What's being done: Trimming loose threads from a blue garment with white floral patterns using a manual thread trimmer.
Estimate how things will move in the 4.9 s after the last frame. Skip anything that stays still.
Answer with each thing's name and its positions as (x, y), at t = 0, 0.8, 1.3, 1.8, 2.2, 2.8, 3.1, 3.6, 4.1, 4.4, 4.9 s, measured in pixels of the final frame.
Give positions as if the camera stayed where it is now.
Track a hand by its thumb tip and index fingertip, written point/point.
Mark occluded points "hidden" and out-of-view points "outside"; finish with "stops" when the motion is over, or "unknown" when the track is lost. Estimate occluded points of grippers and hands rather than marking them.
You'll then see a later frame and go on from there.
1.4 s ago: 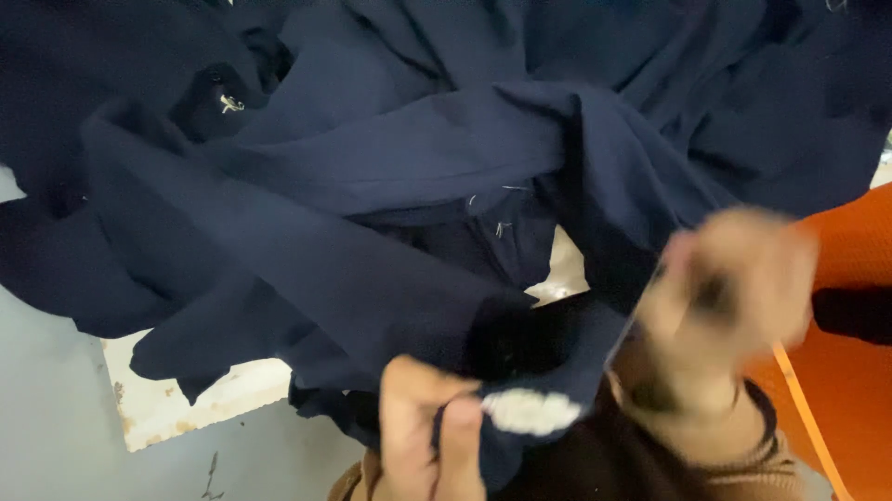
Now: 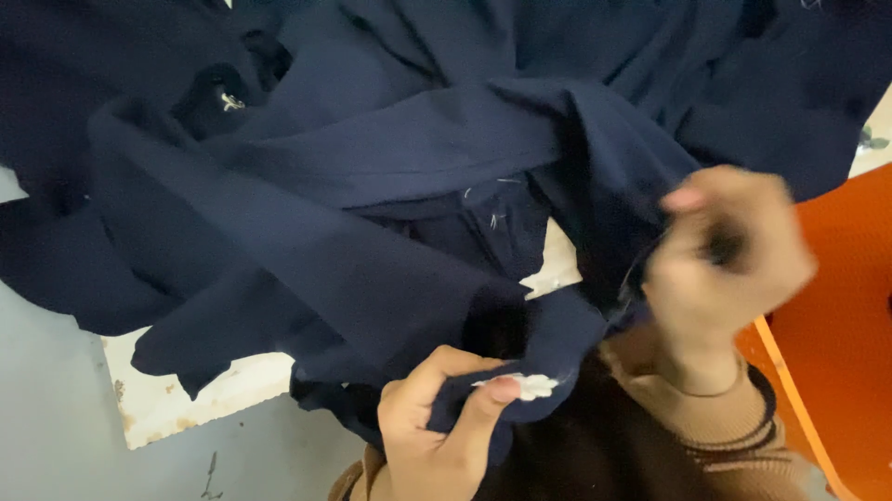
navy blue garment with white floral embroidery: (404, 255) (386, 264) (387, 262) (383, 263) (385, 258) (387, 260) (379, 264) (384, 258) stops
metal thread trimmer: (722, 246) (691, 295) (587, 355) (627, 372) (636, 331) (668, 379) (677, 386) (615, 379) (605, 366) (657, 381) (614, 325)
left hand: (514, 377)/(508, 384) (505, 386)/(497, 383) (527, 394)/(517, 388) (530, 391)/(525, 391) (484, 430)/(516, 433) (508, 419)/(529, 431) (492, 431)/(522, 429) (504, 403)/(530, 419) (499, 392)/(526, 406) (505, 406)/(528, 402) (517, 372)/(533, 373)
right hand: (700, 235)/(661, 239) (686, 331)/(690, 250) (587, 351)/(577, 333) (543, 370)/(539, 356) (659, 357)/(620, 293) (586, 398)/(585, 404) (682, 418)/(658, 372) (610, 382)/(602, 361) (599, 373)/(597, 346) (598, 426)/(598, 349) (613, 354)/(595, 312)

